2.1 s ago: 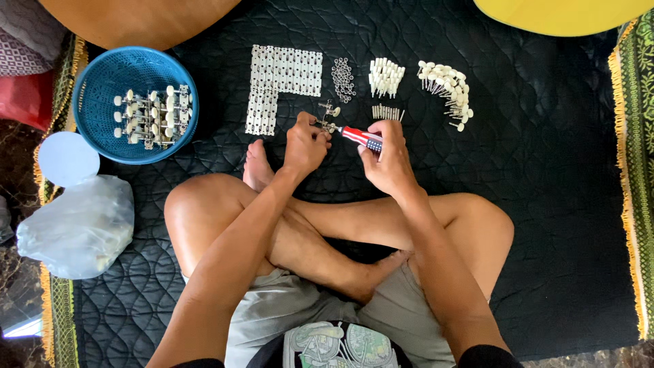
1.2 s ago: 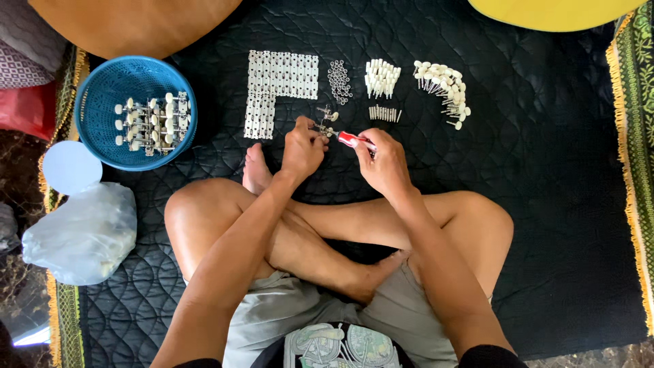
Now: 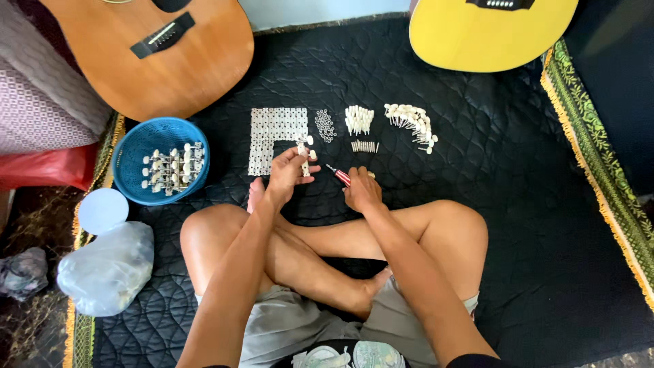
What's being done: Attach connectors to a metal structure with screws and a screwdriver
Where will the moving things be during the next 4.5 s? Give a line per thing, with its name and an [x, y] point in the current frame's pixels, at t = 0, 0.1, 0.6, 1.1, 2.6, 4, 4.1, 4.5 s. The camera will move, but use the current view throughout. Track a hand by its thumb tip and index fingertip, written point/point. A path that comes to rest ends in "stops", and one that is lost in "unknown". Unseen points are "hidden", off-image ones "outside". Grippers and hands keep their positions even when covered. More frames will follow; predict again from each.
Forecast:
red flag-patterned screwdriver: [341, 176] [342, 176] [342, 185] [348, 187] [344, 179] stops
metal guitar tuner plate with white knobs: [304, 156] [302, 159] [290, 175] [288, 186] [273, 183] [284, 175] [289, 178] [301, 184]
tuning peg with white knob: hidden hidden hidden hidden hidden [341, 180] [326, 190] [316, 197]
left hand: [305, 154]/[308, 150] [303, 156]/[307, 153] [291, 170]/[292, 162] [286, 178]/[290, 170] [272, 182]/[276, 176] [289, 184]/[289, 169] [292, 188]/[294, 172] [303, 193]/[307, 178]
right hand: [344, 190]/[352, 179] [344, 190]/[352, 180] [348, 203]/[354, 187] [362, 202]/[372, 201] [443, 151]/[438, 146] [344, 178]/[332, 171] [328, 193]/[319, 183] [317, 197]/[310, 190]

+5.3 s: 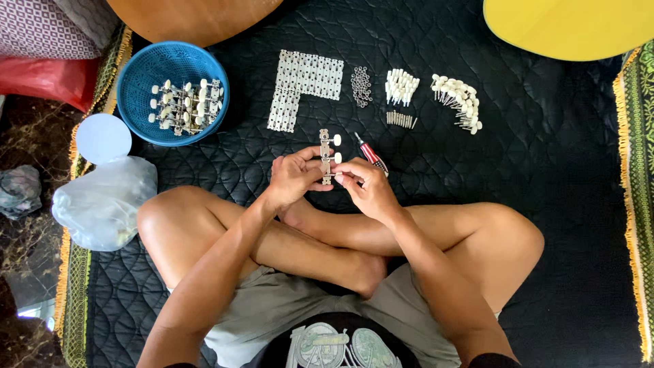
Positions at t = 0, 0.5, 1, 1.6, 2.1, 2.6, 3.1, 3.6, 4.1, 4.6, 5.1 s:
left hand: [326, 169]/[332, 151] [326, 176]/[333, 155] [327, 177]/[338, 161] [326, 181]/[334, 166] [320, 170]/[326, 156] [325, 175]/[329, 156] [319, 171]/[321, 153] [319, 169]/[321, 152] [319, 173]/[323, 153] [319, 171]/[323, 152] [317, 165]/[320, 148]
right hand: [337, 176]/[332, 169] [340, 177]/[335, 177] [336, 185]/[337, 185] [334, 186]/[337, 186] [334, 182]/[329, 177] [333, 176]/[332, 188] [329, 180]/[329, 170] [327, 180]/[329, 167] [331, 173]/[329, 181] [328, 179]/[325, 170] [338, 173]/[336, 171]

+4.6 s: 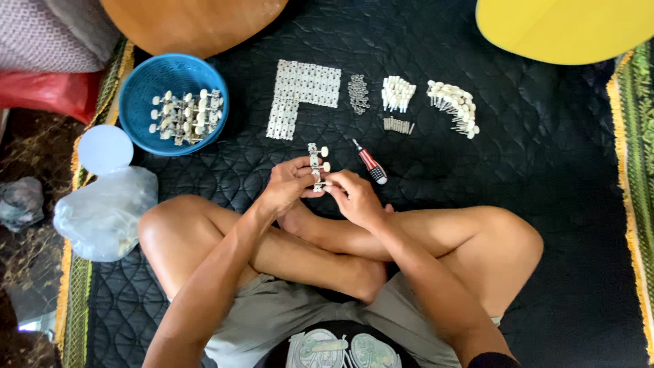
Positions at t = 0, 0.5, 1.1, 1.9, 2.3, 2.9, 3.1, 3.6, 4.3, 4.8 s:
metal guitar tuner plate with white knobs: [315, 168] [313, 162] [310, 163] [303, 156] [300, 152] [320, 164] [329, 164] [320, 194] [315, 180] [318, 184]
tuning peg with white knob: [327, 184] [325, 179] [323, 177] [322, 165] [320, 152] [335, 158] [345, 154] [325, 168] [315, 160] [319, 163]
small metal string post: hidden hidden [413, 128] [411, 135] [393, 136] hidden hidden hidden hidden hidden
left hand: [319, 179]/[322, 161] [317, 174]/[320, 156] [314, 171]/[315, 158] [311, 164]/[306, 152] [307, 160]/[299, 149] [326, 179]/[316, 164] [303, 166]/[330, 166] [332, 185]/[334, 187] [323, 175]/[323, 176] [325, 181]/[325, 179]
right hand: [327, 187]/[324, 179] [338, 181]/[335, 179] [414, 131]/[413, 118] [415, 134]/[418, 132] [396, 142]/[393, 129] [337, 166]/[334, 164] [348, 161]/[345, 157] [335, 176]/[330, 172] [328, 176]/[327, 171] [325, 180]/[324, 175]

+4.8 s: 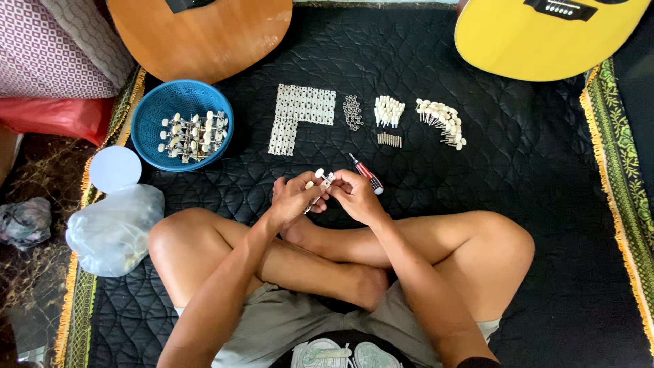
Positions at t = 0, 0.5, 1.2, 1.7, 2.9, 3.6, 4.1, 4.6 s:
metal guitar tuner plate with white knobs: [319, 192] [320, 197] [315, 176] [315, 176] [321, 186] [321, 195] stops
tuning peg with white knob: [320, 173] [317, 177] [308, 159] [309, 160] [317, 168] [317, 175] stops
left hand: [326, 189]/[326, 188] [327, 195]/[333, 197] [317, 173]/[323, 172] [316, 172]/[322, 169] [321, 181]/[330, 184] [325, 190]/[330, 192] [323, 189]/[330, 191] [329, 187]/[332, 193]
right hand: [326, 189]/[324, 184] [328, 189]/[329, 182] [360, 128]/[357, 123] [361, 129]/[361, 128] [333, 179]/[331, 173] [327, 182]/[319, 180] [327, 184]/[320, 180] [326, 188]/[317, 178]

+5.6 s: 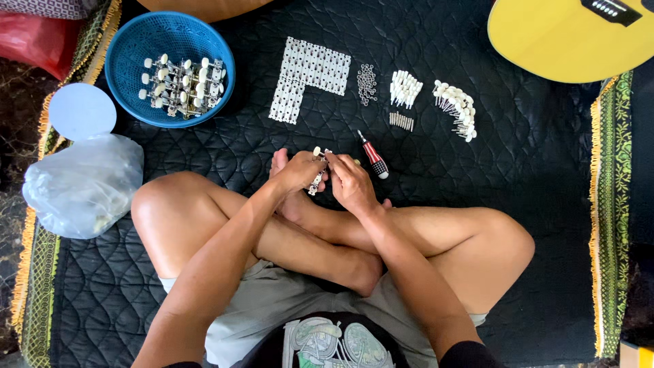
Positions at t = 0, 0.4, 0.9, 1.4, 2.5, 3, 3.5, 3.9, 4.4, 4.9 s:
red flag-patterned screwdriver: [373, 155] [373, 155] [369, 151] [370, 176] [362, 185] stops
metal guitar tuner plate with white knobs: [319, 174] [319, 171] [321, 179] [321, 194] stops
tuning peg with white knob: [317, 151] [317, 151] [322, 159] [332, 175] stops
left hand: [327, 164]/[329, 171] [322, 166]/[326, 171] [327, 176]/[329, 180] [331, 194]/[329, 201] stops
right hand: [334, 167]/[326, 155] [348, 154]/[347, 148] [371, 162]/[376, 158] [377, 184]/[371, 171] [369, 193]/[365, 184] stops

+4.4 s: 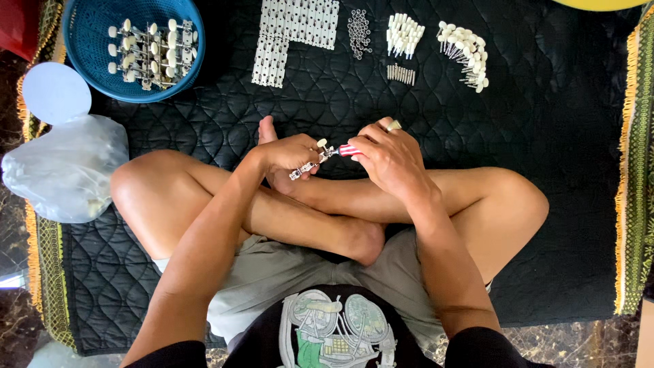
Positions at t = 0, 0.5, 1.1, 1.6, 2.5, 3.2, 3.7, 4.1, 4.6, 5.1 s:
red flag-patterned screwdriver: [350, 150] [351, 151] [350, 151] [351, 152] [352, 151] [350, 151] [341, 151] [331, 148] stops
right hand: [358, 157]/[353, 148] [360, 158]/[355, 150] [359, 157]/[354, 148] [359, 158]/[355, 151] [361, 158]/[355, 149] [358, 158]/[354, 149] [352, 156]/[347, 154] [334, 152]/[331, 137] [337, 149]/[327, 132] [337, 153]/[315, 142]

